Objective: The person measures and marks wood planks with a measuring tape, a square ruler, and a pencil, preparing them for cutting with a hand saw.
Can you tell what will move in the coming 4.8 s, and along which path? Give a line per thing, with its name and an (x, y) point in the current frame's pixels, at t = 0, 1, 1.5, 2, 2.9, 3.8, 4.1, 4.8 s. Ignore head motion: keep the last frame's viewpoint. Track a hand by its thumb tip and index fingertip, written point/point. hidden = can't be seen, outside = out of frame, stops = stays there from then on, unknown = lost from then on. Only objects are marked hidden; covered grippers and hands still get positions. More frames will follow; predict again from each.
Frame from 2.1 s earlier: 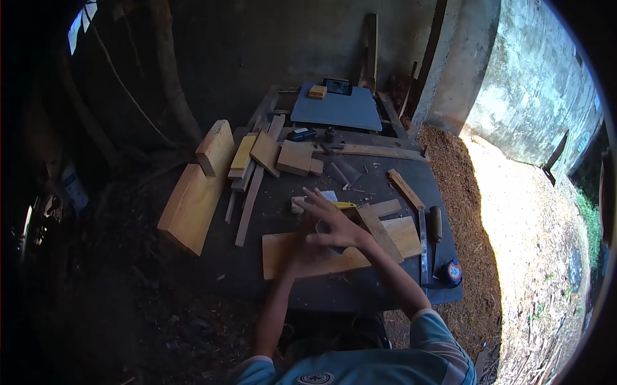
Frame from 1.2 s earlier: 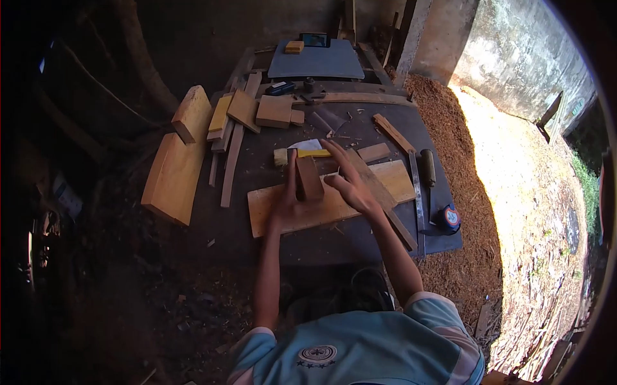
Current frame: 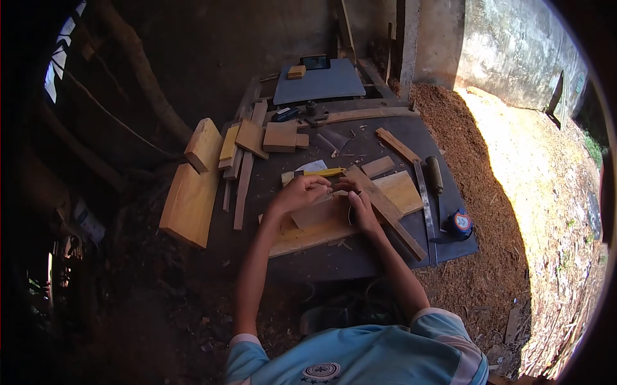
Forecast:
small reddish-brown wood block: (318, 209) (312, 213) (319, 205) (322, 205) (320, 205) (323, 207) (322, 208) (307, 215)
dark folded sandpaper: (351, 207) (329, 199) (334, 203) (329, 194) (327, 190) (329, 190) (331, 189) (311, 205)
left hand: (325, 189)/(330, 186) (324, 213)/(322, 199) (323, 212)/(317, 197) (326, 211)/(320, 199) (325, 206)/(320, 195) (327, 208)/(326, 194) (332, 206)/(324, 191) (326, 217)/(317, 198)
right hand: (350, 193)/(342, 179) (325, 179)/(315, 172) (334, 190)/(329, 176) (323, 207)/(325, 179) (334, 190)/(321, 174) (331, 189)/(317, 175) (332, 188)/(320, 176) (307, 219)/(295, 186)

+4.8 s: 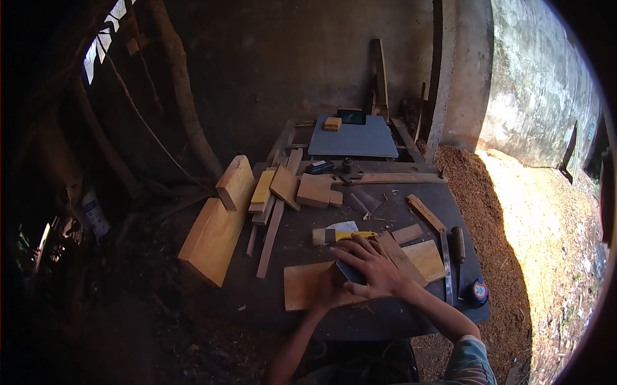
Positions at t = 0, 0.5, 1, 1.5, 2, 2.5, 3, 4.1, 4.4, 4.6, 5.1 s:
small reddish-brown wood block: (337, 276) (344, 270) (347, 268) (353, 258) (358, 274) (362, 271) (360, 264) stops
dark folded sandpaper: (350, 270) (356, 256) (359, 242) (343, 298) (369, 248) (380, 241) (384, 237) (388, 237) (389, 239) hidden hidden
left hand: (357, 281)/(350, 261) (358, 276)/(347, 253) (356, 284)/(347, 264) (366, 282)/(352, 259) (353, 286)/(354, 256) (366, 287)/(365, 264) (335, 380)/(364, 360) (348, 384)/(371, 367) outside/(372, 361) outside/(380, 361) (377, 373)/(384, 359)
right hand: (345, 284)/(336, 249) (352, 260)/(344, 230) (352, 271)/(342, 243) (341, 308)/(331, 276) (360, 254)/(361, 228) (370, 250)/(379, 222) (373, 246)/(371, 229) (376, 243)/(370, 240) stops

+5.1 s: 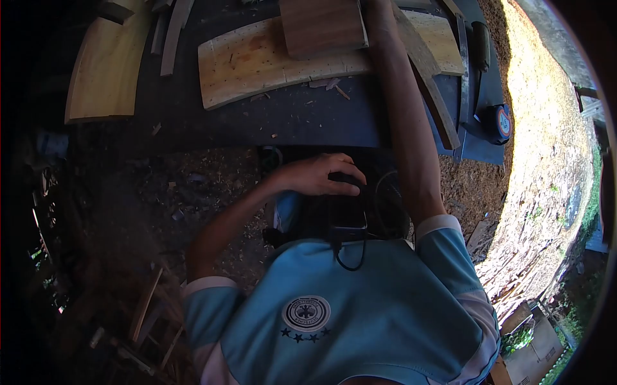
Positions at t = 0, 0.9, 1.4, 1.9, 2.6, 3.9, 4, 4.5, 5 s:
small reddish-brown wood block: (323, 23) (323, 28) (322, 18) outside (296, 14) (296, 32) (291, 29) (289, 33) (301, 16)
left hand: (354, 207)/(364, 180) (365, 211)/(365, 188) (347, 202)/(355, 152) (356, 19)/outside outside outside outside outside outside

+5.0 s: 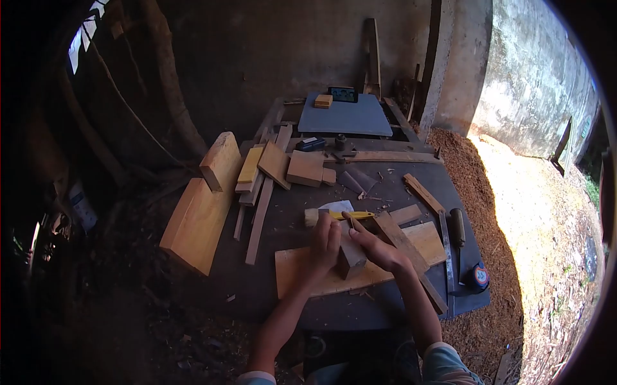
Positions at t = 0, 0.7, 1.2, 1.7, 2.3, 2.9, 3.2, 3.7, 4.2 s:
small reddish-brown wood block: (349, 250) (343, 251) (346, 243) (342, 244) (338, 253) (345, 245) (344, 243) (343, 254) (342, 261)
dark folded sandpaper: (355, 229) (367, 229) (369, 226) (356, 237) (346, 248) (360, 231) (364, 223) (373, 231) (370, 261)
left hand: (335, 223)/(335, 227) (350, 256)/(334, 211) (360, 268)/(342, 217) (359, 272)/(344, 219) (354, 272)/(341, 226) (358, 275)/(344, 227) (353, 266)/(342, 218) (337, 249)/(336, 239) (327, 230)/(331, 241)
right hand: (351, 226)/(344, 215) (375, 228)/(364, 201) (359, 239)/(364, 200) (341, 266)/(343, 221) (334, 271)/(332, 234) (342, 258)/(348, 221) (357, 232)/(358, 201) (385, 220)/(359, 211) (355, 279)/(360, 231)

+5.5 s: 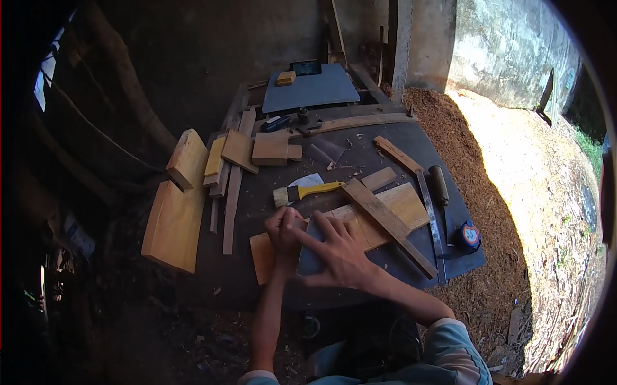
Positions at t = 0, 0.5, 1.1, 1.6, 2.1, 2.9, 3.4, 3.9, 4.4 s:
small reddish-brown wood block: (308, 234) (308, 230) (304, 232) (306, 233) (306, 233) (309, 225) (296, 231) (303, 232) (304, 227)
dark folded sandpaper: (311, 250) (327, 240) (303, 213) (301, 209) (324, 239) (352, 205) (313, 199) (313, 199) (318, 207)
left hand: (289, 208)/(297, 219) (296, 218)/(290, 209) (296, 224)/(298, 205) (296, 220)/(300, 201) (307, 233)/(295, 207) (297, 215)/(315, 190) (295, 221)/(303, 191) (309, 222)/(307, 187) (302, 219)/(308, 191)
right hand: (309, 267)/(299, 214) (313, 257)/(323, 200) (291, 230)/(295, 188) (297, 217)/(295, 186) (322, 261)/(319, 219) (350, 232)/(346, 199) (325, 229)/(301, 194) (330, 227)/(303, 193) (328, 236)/(306, 201)

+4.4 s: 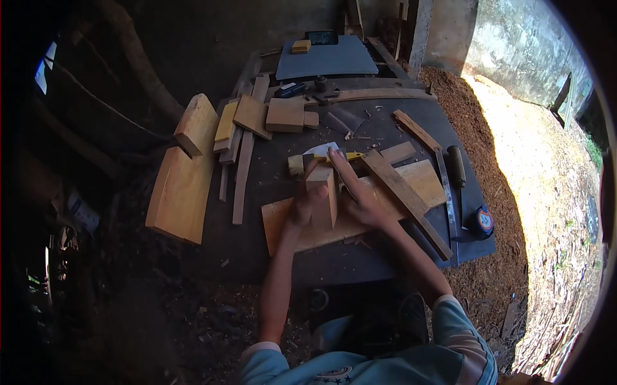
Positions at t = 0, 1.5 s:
left hand: (324, 189)/(329, 159) (315, 171)/(311, 161)
right hand: (347, 208)/(328, 169) (337, 184)/(324, 172)

